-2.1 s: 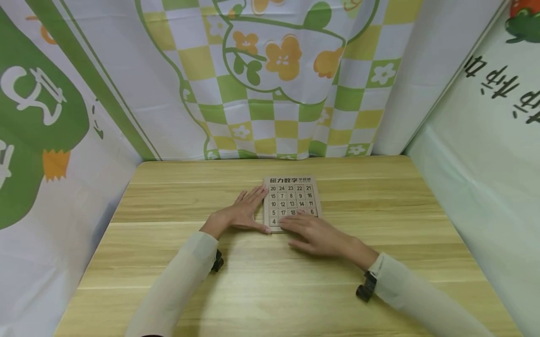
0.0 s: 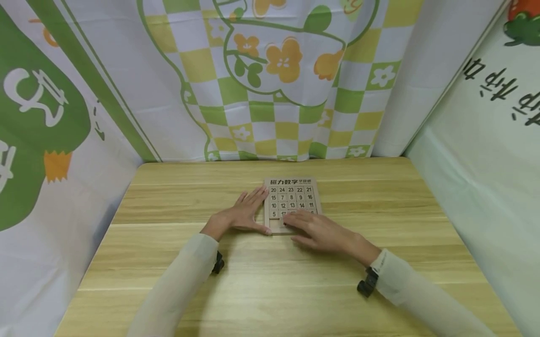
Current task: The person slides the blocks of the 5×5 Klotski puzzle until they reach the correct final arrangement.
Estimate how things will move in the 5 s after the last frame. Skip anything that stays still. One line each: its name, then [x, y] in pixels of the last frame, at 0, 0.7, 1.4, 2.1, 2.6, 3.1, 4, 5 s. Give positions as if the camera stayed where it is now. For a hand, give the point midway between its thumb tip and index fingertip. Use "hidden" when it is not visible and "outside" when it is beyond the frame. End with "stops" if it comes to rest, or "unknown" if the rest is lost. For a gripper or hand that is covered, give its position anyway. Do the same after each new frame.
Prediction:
right hand: [290, 228] [285, 208] [278, 200] [277, 201] [277, 210] [279, 211] [308, 203] [313, 199]

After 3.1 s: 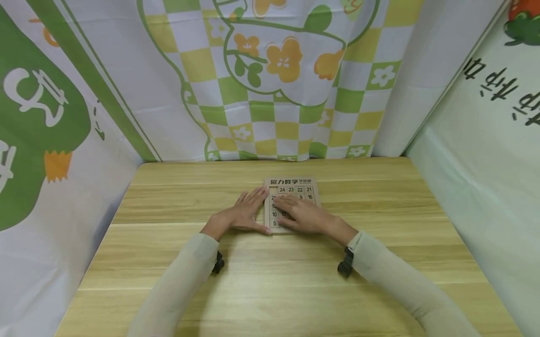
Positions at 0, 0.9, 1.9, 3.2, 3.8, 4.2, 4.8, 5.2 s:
right hand: [279, 211] [308, 203] [313, 199] [309, 204] [319, 225] [320, 235] [320, 233] [318, 227]

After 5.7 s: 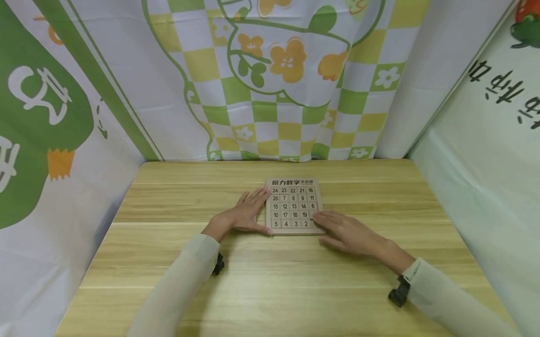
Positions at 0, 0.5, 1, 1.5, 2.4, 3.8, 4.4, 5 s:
right hand: [319, 228] [318, 228] [305, 231] [290, 235] [288, 237] [292, 222] [286, 205] [281, 203]

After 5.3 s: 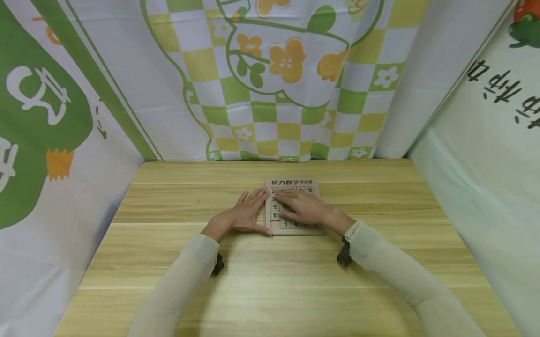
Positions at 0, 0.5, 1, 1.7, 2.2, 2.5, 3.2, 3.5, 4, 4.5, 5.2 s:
right hand: [280, 204] [281, 212] [286, 211] [309, 203] [315, 200] [315, 201] [313, 201] [307, 201] [305, 201] [312, 202] [320, 221]

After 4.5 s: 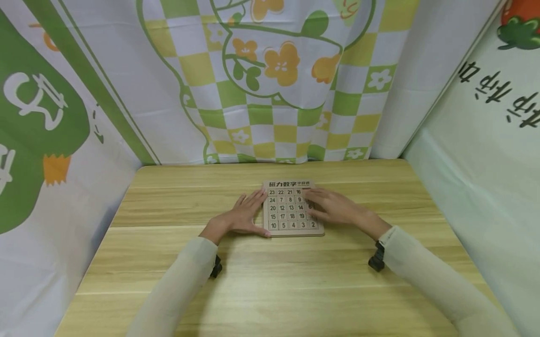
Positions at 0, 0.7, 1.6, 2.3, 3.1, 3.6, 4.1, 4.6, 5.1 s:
right hand: [309, 203] [317, 222] unknown

